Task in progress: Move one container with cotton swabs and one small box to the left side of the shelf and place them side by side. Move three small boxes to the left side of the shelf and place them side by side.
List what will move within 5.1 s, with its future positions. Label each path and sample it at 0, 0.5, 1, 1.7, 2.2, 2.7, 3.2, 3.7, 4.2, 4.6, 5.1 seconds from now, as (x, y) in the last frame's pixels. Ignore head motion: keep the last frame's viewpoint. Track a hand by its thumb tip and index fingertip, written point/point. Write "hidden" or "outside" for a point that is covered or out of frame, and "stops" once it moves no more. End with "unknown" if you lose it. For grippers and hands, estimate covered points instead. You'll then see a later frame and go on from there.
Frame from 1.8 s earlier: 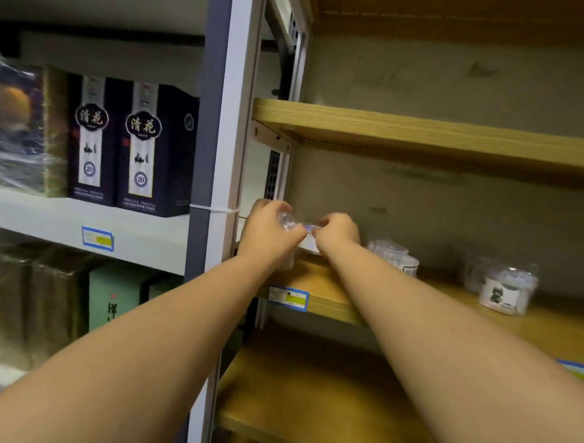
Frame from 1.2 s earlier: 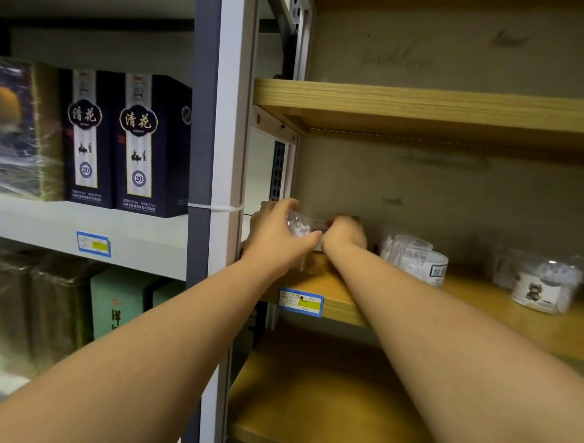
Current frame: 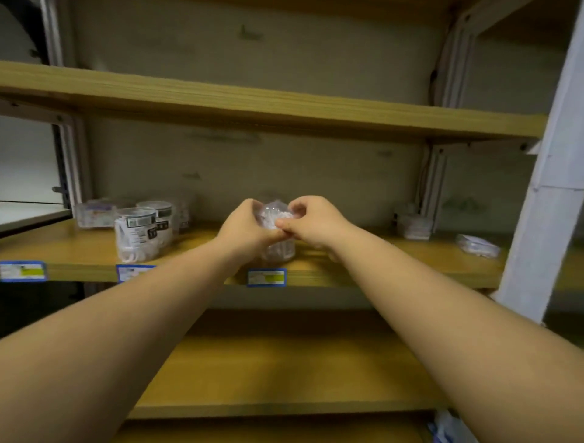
small clear box with blue-white label: (414, 222) (414, 222) (414, 222) (410, 217) (379, 212) (393, 200) outside (6, 197) (73, 216) (79, 228) hidden
small clear box with blue-white label: (415, 233) (415, 233) (415, 233) (414, 221) (413, 214) (443, 197) (27, 183) (26, 218) (59, 214) (81, 211) (68, 212)
left hand: (296, 233)/(267, 208) (299, 236)/(260, 184) (386, 223)/(393, 200) (415, 208)/(414, 217) (378, 204)/(377, 207) (389, 200)/(382, 197) outside/(17, 147) outside (63, 215)/(62, 209) (71, 221)/(70, 205) (31, 198)/(52, 190)
right hand: (274, 221)/(283, 212) (287, 227)/(301, 210) (405, 233)/(408, 225) (395, 222)/(399, 220) (409, 227)/(416, 210) (436, 202)/(447, 173) (48, 160)/(57, 186) (39, 194)/(56, 197) (105, 225)/(119, 206) (97, 220)/(115, 197) (87, 212)/(91, 197)

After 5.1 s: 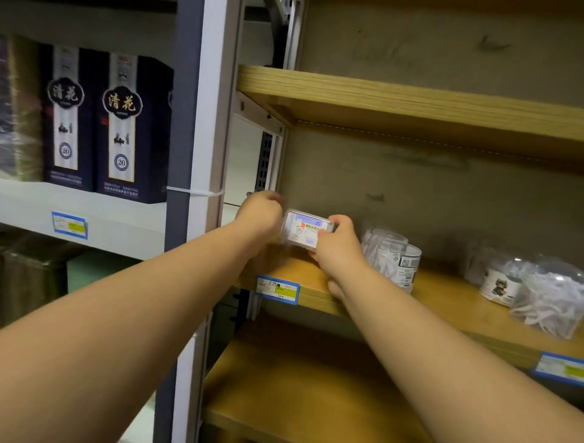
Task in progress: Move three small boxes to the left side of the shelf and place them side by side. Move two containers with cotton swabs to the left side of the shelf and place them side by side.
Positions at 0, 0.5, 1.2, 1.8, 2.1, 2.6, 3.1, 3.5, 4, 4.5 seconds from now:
small clear box with blue-white label: (308, 230) (298, 236) (300, 210) (299, 240) (298, 238) (322, 245) stops
left hand: (271, 209)/(280, 201) (278, 221)/(281, 212) (288, 218)/(275, 198) (286, 242)/(278, 223) (286, 242)/(274, 223) (338, 201)/(348, 174) outside outside outside outside
right hand: (318, 231)/(320, 216) (318, 232)/(325, 221) (315, 210)/(312, 198) (324, 241)/(323, 227) (318, 243)/(319, 234) (347, 201)/(347, 170) outside outside outside outside

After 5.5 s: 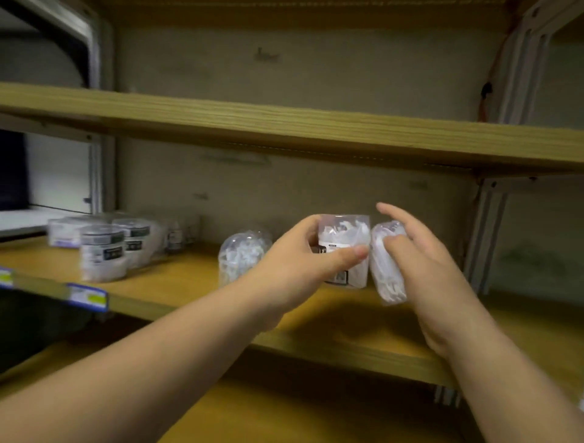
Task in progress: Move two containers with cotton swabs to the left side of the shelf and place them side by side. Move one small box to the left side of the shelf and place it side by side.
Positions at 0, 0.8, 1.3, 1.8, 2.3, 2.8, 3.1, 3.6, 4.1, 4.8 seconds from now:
clear cylindrical swab container with label: (344, 250) outside (125, 201) (160, 211) (172, 222) (175, 226) (147, 220) hidden hidden hidden
small clear box with blue-white label: (389, 261) outside (150, 211) (180, 212) (182, 217) (184, 221) (185, 224) (17, 186) outside (24, 231)
left hand: (363, 251)/(350, 227) (51, 213)/(79, 198) (158, 204)/(176, 176) (157, 194)/(175, 184) (143, 193)/(158, 189) (135, 185)/(150, 181) (132, 180)/(151, 176) (67, 201)/(104, 193) outside (49, 232)/(57, 218)
right hand: (379, 228)/(375, 193) (47, 220)/(64, 200) (149, 213)/(188, 204) (184, 221)/(194, 219) (194, 231)/(198, 235) (205, 239)/(212, 234) (211, 186)/(211, 208) (104, 165)/(127, 188) outside (83, 240)/(95, 232)

